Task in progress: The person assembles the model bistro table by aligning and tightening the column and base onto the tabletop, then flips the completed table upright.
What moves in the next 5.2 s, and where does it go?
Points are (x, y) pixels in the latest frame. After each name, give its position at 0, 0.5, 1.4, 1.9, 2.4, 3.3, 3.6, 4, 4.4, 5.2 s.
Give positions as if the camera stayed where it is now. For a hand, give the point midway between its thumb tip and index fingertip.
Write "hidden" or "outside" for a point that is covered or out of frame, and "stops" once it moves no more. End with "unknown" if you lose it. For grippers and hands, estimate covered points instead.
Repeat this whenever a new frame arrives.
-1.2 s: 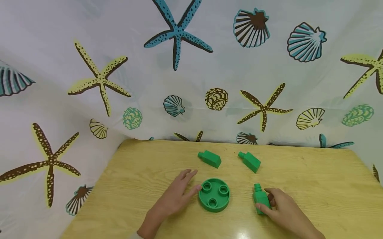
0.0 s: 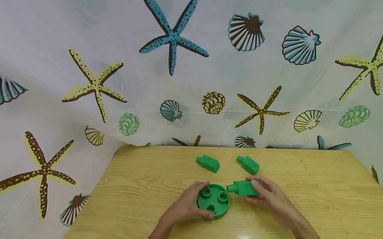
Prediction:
green block leg with threaded tip: (244, 188) (233, 180) (228, 185) (228, 188) (227, 188) (224, 190) (224, 190) (222, 190) (220, 188) (224, 186)
right hand: (233, 173) (224, 170) (217, 173) (216, 177) (215, 178) (214, 179) (215, 179) (210, 179) (208, 176) (213, 172)

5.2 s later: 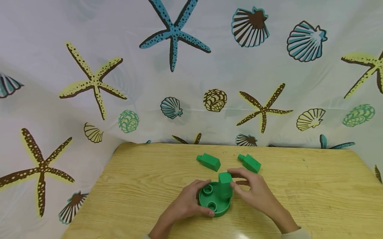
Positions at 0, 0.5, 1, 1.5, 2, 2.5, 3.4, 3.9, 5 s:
right hand: (214, 171) (215, 174) (221, 180) (214, 181) (209, 182) (208, 179) (209, 173) (214, 174) (217, 179)

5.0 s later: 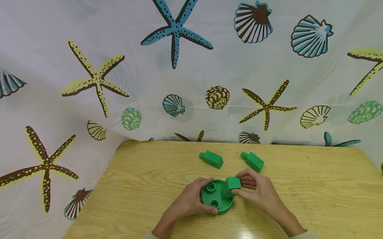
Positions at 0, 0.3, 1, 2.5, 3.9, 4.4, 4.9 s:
round green stool top with three sockets: (217, 197) (217, 197) (218, 193) (222, 186) stops
green block leg with threaded tip: (231, 187) (231, 187) (232, 185) (209, 184) stops
green block leg with threaded tip: (253, 161) (253, 161) (253, 161) (243, 173) (232, 184) (228, 185) (225, 184)
left hand: (204, 185) (205, 182) (225, 176) (202, 176) (202, 173) stops
right hand: (219, 177) (231, 164) (241, 157) (231, 162) (222, 174) (217, 177) (214, 173)

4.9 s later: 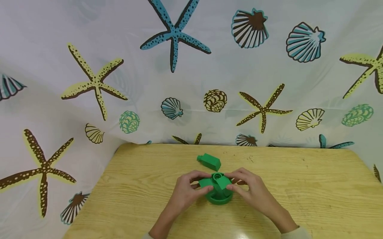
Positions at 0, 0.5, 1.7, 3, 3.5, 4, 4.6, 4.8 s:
green block leg with threaded tip: (207, 185) (207, 185) hidden (207, 185) (205, 183) (205, 183) (206, 176) (212, 171)
green block leg with threaded tip: (223, 186) (225, 181) (233, 184) (231, 187) (233, 185) (232, 189) (220, 197) (214, 195)
green block leg with threaded tip: (209, 161) (209, 161) (209, 161) (209, 161) (209, 161) (209, 161) (223, 157) (231, 157)
right hand: (212, 175) (209, 169) (221, 174) (215, 178) (213, 155) (203, 157) (214, 151) (222, 149)

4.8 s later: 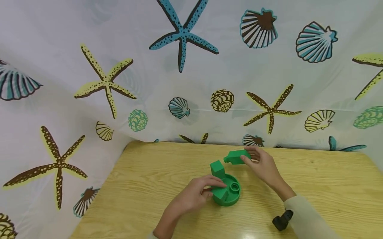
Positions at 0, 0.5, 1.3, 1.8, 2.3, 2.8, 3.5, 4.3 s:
green block leg with threaded tip: (218, 171) (221, 171) (229, 173) stops
green block leg with threaded tip: (220, 194) (217, 192) (216, 186) stops
green block leg with threaded tip: (238, 157) (248, 167) (247, 185) (244, 187) (243, 188) (241, 191) (236, 192) (233, 188)
right hand: (228, 149) (238, 157) (234, 171) (229, 174) (226, 178) (229, 180) (223, 180) (221, 177)

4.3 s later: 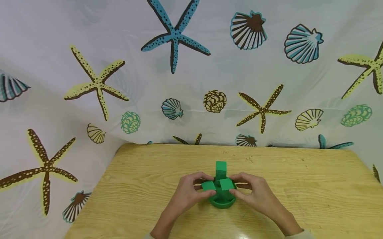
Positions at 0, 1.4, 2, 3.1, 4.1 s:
green block leg with threaded tip: (210, 188) (210, 189) (210, 188) (210, 190) (213, 179)
green block leg with threaded tip: (227, 188) (234, 186) (235, 190) (235, 190) (235, 179)

